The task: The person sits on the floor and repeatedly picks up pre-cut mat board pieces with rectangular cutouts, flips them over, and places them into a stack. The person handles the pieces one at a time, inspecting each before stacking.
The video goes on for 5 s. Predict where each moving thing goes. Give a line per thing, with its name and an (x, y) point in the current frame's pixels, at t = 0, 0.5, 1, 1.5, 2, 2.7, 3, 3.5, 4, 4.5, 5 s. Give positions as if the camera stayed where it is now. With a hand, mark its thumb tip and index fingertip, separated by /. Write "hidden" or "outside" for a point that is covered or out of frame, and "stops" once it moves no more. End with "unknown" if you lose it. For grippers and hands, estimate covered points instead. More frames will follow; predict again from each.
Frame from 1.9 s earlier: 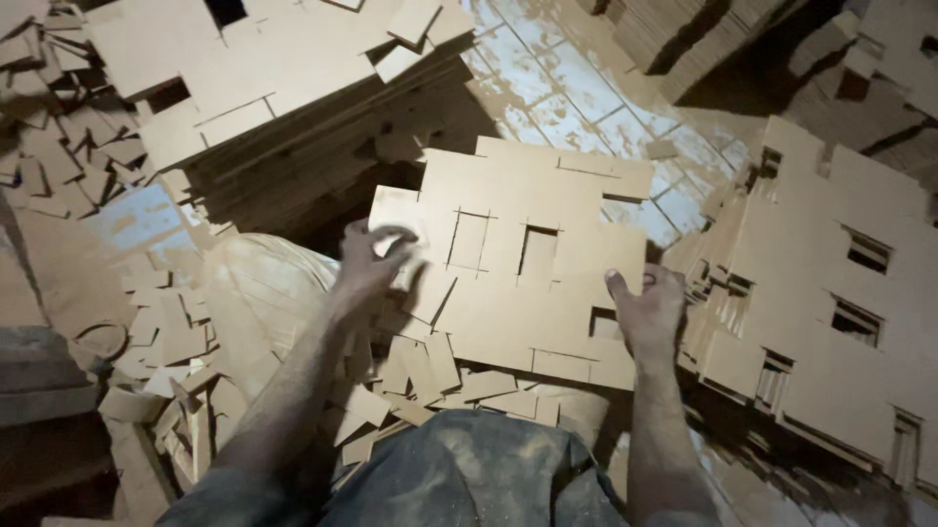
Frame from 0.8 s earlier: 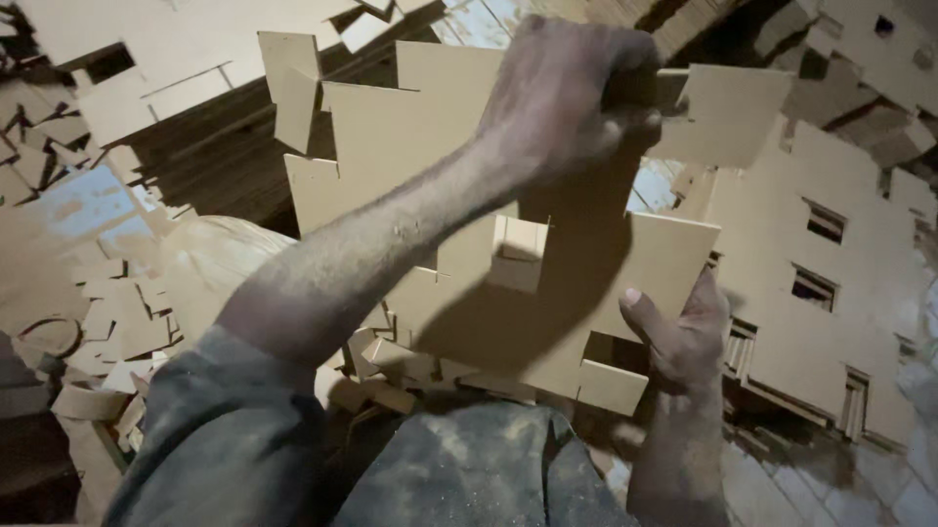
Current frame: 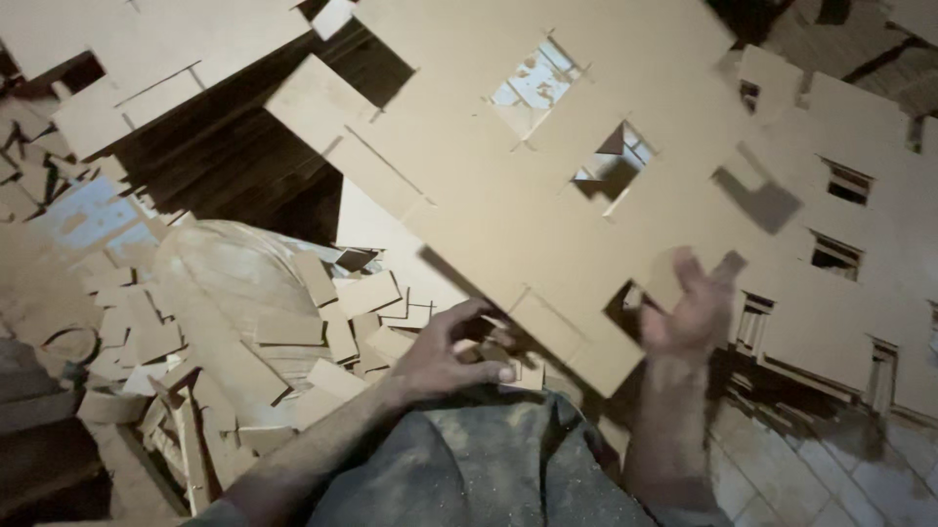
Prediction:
tan mat board with cutouts: (564, 132) (424, 180) (424, 199) (493, 192) outside (847, 242) stops
tan mat board with cutouts: (384, 249) (384, 249) (384, 249) (384, 249) (384, 249) (384, 249) (490, 214) (492, 203) (454, 178) (459, 193) (493, 232)
left hand: (508, 369)/(509, 320) (468, 367)/(471, 336) (321, 268)/(327, 258) (285, 265)/(259, 227) (352, 234)/(329, 203) (367, 221)/(350, 197) (370, 227)/(357, 187) (395, 199)/(287, 128) (398, 198)/(230, 118) (494, 223)/(426, 180) (486, 217)/(444, 175)
right hand: (679, 253)/(711, 218) (572, 263)/(567, 237) (606, 263)/(601, 236) (649, 293)/(667, 269) (893, 348)/(905, 337) (666, 323)/(680, 317) (592, 228)/(635, 216) (651, 226)/(665, 195) (642, 217)/(656, 191) (638, 234)/(657, 202) (686, 96)/(644, 95)

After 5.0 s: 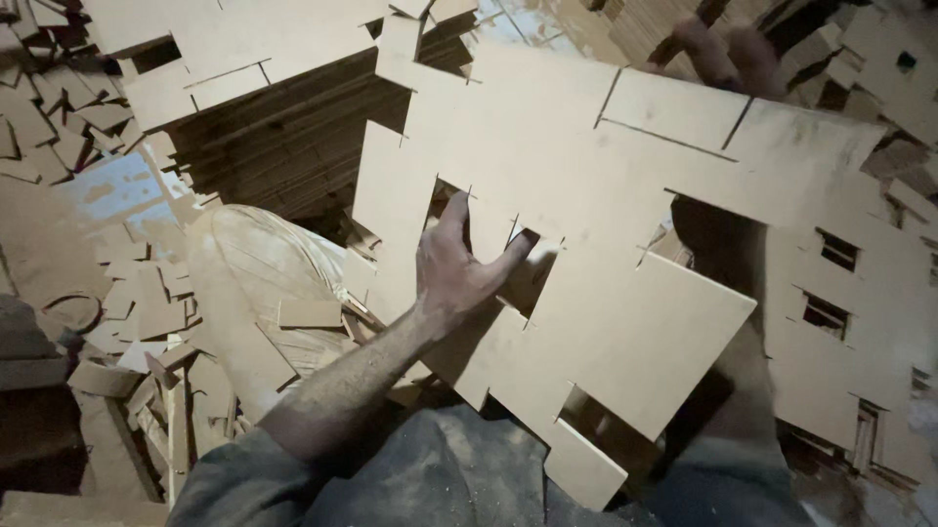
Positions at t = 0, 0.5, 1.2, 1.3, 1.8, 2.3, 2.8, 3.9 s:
tan mat board with cutouts: (535, 249) (522, 232) (633, 235) (650, 236) (629, 218) (797, 230) (826, 284) (771, 260)
left hand: (525, 236)/(490, 195) (519, 215)/(479, 179) (591, 246)/(565, 188) (528, 212)/(464, 175) (444, 200)/(442, 172) (353, 222)/(340, 185) (368, 229)/(356, 213) (373, 233)/(358, 221)
right hand: (713, 153)/(674, 148) (675, 182)/(666, 157) (710, 357)/(728, 330) (723, 365)/(742, 335) (706, 348)/(714, 317) (820, 388)/(851, 366) (824, 403)/(841, 393) (789, 401)/(775, 414)

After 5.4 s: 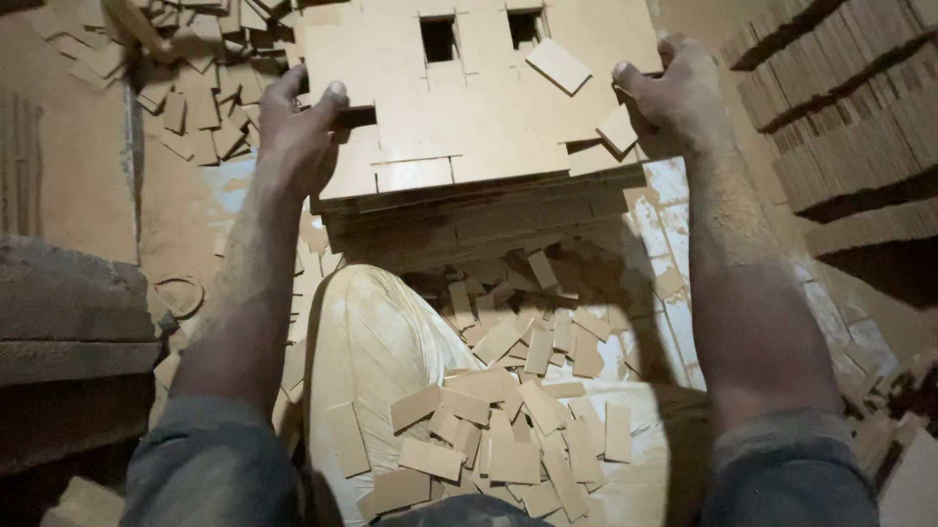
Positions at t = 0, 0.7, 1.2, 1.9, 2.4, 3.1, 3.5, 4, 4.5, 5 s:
tan mat board with cutouts: (476, 51) (462, 124) (514, 328) (591, 442) (590, 441) (587, 452) (545, 418) (526, 431) (522, 423) (541, 417)
left hand: (351, 72)/(317, 49) (321, 103)/(320, 107) (369, 319)/(360, 282) (493, 401)/(479, 357) (480, 380)/(456, 346) (457, 385)/(421, 351) (577, 344)/(567, 271) (665, 340)/(667, 326) (486, 278)/(490, 259) (534, 323)/(525, 295)
right hand: (610, 60)/(647, 53) (596, 168)/(616, 151) (667, 356)/(654, 332) (724, 480)/(714, 462) (716, 476)/(738, 475) (724, 520)/(749, 514) (692, 484)/(696, 435) (673, 503)/(682, 450) (674, 498)/(682, 448) (695, 507)/(709, 459)

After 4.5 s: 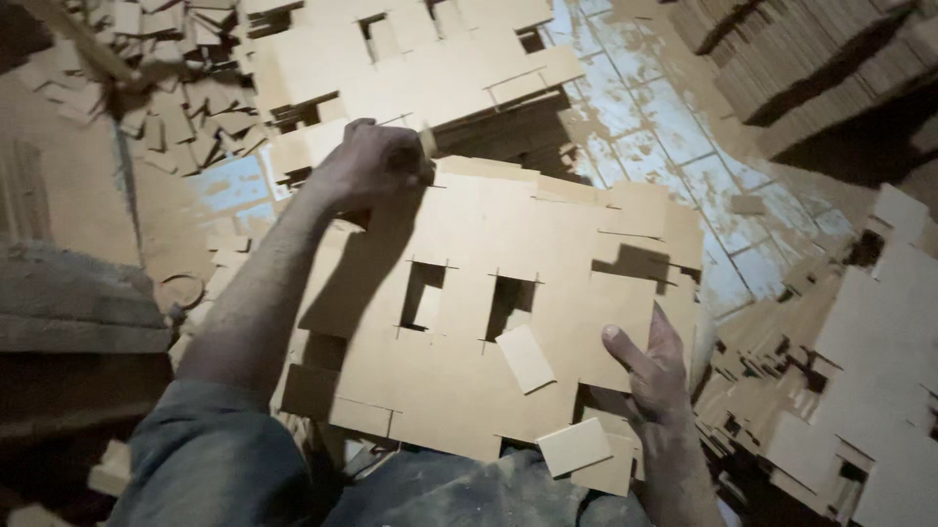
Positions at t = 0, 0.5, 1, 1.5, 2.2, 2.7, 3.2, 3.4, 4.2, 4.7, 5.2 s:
tan mat board with cutouts: (476, 307) (491, 298) (614, 189) (628, 229) outside outside outside outside outside hidden hidden
tan mat board with cutouts: hidden hidden (438, 309) (438, 309) (438, 309) (537, 312) (538, 309) (534, 309) (483, 231) (462, 278) (597, 222)
left hand: (418, 180)/(419, 164) (445, 187)/(430, 160) (537, 356)/(521, 343) (437, 245)/(438, 234) (354, 252)/(334, 238) (415, 264)/(401, 245) (419, 276)/(397, 248) (414, 285)/(396, 260) (510, 391)/(529, 327) (395, 253)/(342, 175) (339, 280)/(319, 249)
right hand: (606, 329)/(612, 292) (625, 333)/(636, 294) (733, 320)/(797, 287) (743, 349)/(767, 315) outside outside (657, 359)/(698, 347) (654, 358)/(680, 351) (658, 299)/(678, 251) (638, 321)/(646, 282) (725, 345)/(732, 302)

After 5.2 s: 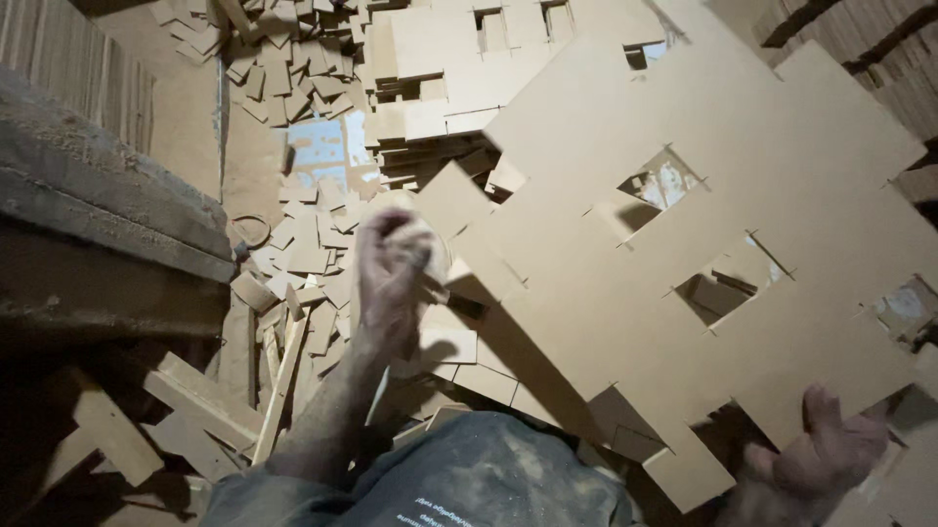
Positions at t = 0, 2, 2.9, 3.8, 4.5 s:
tan mat board with cutouts: (689, 242) outside stops
tan mat board with cutouts: hidden (589, 312) (576, 303) (550, 306) (554, 308)
left hand: (426, 246)/(407, 214) (486, 269)/(473, 238) (501, 224)/(482, 171) (707, 208)/(692, 191) (497, 153)/(499, 147)
right hand: (806, 390)/(819, 349) (787, 474)/(816, 468) (712, 361)/(714, 323) (682, 358)/(681, 327) (698, 370)/(698, 336)

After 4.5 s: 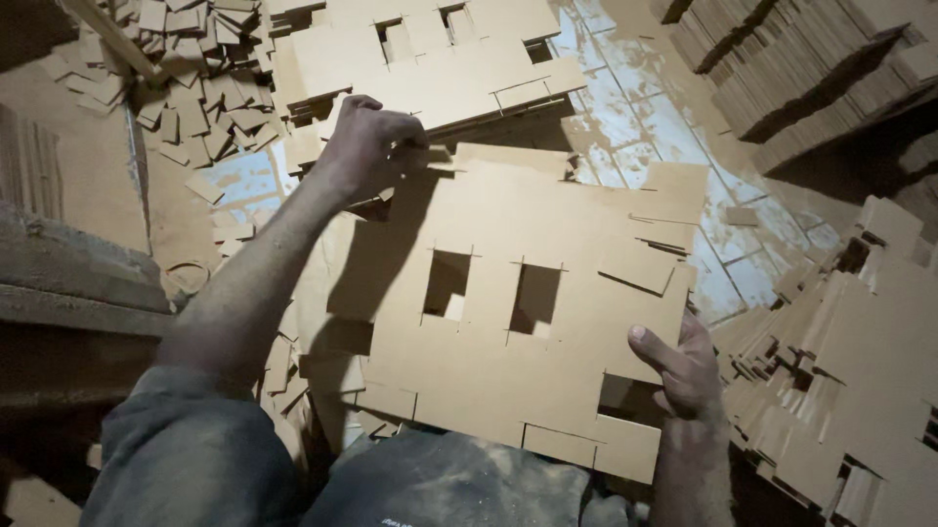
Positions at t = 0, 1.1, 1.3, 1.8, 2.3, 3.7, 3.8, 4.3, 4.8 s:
tan mat board with cutouts: (498, 300) (586, 221) (592, 213) (560, 203) (716, 172) outside stops
tan mat board with cutouts: hidden (431, 343) (431, 343) (431, 343) (431, 343) (431, 343) (431, 343) (580, 282) (584, 289)
left hand: (416, 159)/(417, 153) (395, 243)/(401, 217) (389, 241)/(375, 206) (494, 355)/(508, 324) (425, 275)/(409, 254) (419, 274)/(392, 241) (420, 276)/(389, 236) (420, 280)/(387, 240) (532, 251)/(538, 199)
right hand: (636, 333)/(633, 302) (697, 324)/(697, 292) (690, 316)/(694, 289) (657, 315)/(677, 286) (771, 326)/(805, 314) (696, 408)/(713, 393) (664, 359)/(694, 343) (664, 338)/(679, 348) (655, 336)/(644, 320)

